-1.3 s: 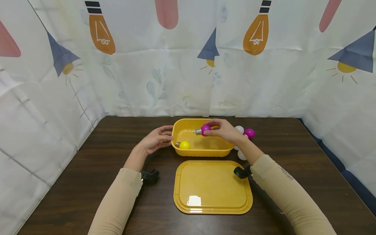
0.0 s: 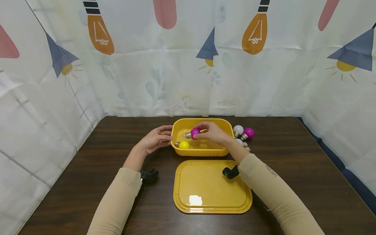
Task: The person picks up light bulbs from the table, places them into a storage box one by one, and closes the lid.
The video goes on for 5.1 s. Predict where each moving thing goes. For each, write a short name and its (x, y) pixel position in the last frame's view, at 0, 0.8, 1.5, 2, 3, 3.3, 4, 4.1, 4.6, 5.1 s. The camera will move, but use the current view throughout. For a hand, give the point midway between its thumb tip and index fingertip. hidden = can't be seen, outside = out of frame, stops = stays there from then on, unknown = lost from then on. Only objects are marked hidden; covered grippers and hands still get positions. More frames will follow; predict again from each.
magenta light bulb: (194, 134) (192, 133) (187, 135) (185, 135) stops
right hand: (188, 134) (185, 134) (180, 135) (179, 136) (179, 136) (180, 136) (186, 136) (186, 136) (191, 135) (195, 134)

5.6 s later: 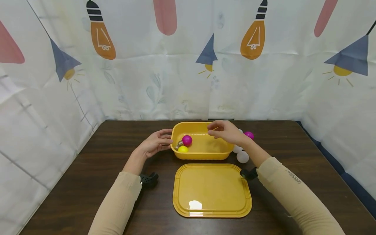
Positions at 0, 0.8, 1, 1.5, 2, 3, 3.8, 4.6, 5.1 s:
right hand: (202, 132) (216, 128) (220, 127) (229, 126) (239, 127) (248, 127) (248, 129) (245, 132) (243, 134)

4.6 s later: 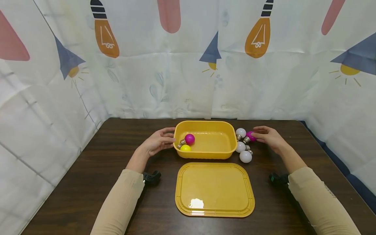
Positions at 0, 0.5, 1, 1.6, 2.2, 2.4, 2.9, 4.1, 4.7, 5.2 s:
magenta light bulb: (250, 136) (250, 136) (250, 136) (251, 135) (253, 135) (254, 134) (255, 133) (250, 126) (247, 123) (243, 122)
right hand: (248, 131) (246, 134) (246, 134) (247, 133) (249, 133) (250, 132) (252, 131) (247, 124) (243, 120) (240, 120)

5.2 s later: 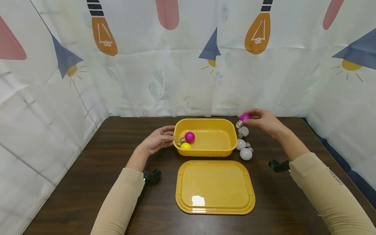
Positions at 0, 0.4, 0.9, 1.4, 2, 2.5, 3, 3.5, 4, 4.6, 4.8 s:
magenta light bulb: (243, 119) (239, 121) (233, 121) (227, 121) (223, 123) (220, 125) (216, 126) (212, 128) (209, 130) (204, 133) (203, 134)
right hand: (240, 118) (235, 119) (228, 119) (222, 120) (218, 122) (215, 123) (211, 125) (207, 126) (204, 128) (199, 132) (197, 133)

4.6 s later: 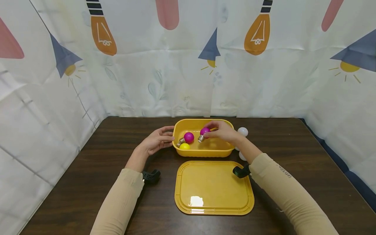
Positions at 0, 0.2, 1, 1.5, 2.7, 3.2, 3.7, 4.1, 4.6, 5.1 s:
magenta light bulb: (204, 133) (203, 134) (199, 137) (197, 139) (195, 142) stops
right hand: (198, 132) (197, 134) (194, 137) (191, 138) (189, 143) (189, 143) (193, 141) (197, 139) (202, 135) (212, 129)

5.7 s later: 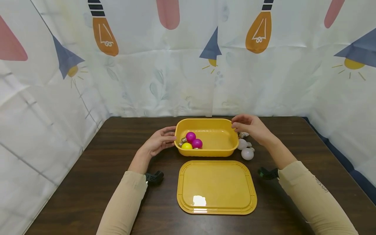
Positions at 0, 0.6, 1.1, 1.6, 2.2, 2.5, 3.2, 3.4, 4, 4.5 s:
white light bulb: (243, 134) (243, 134) (243, 134) (243, 134) (243, 132) (243, 132) (244, 131) (244, 130) (245, 127) (243, 122)
right hand: (228, 123) (238, 121) (244, 122) (243, 127) (239, 129) (239, 130) (240, 129) (241, 128) (242, 125) (240, 121)

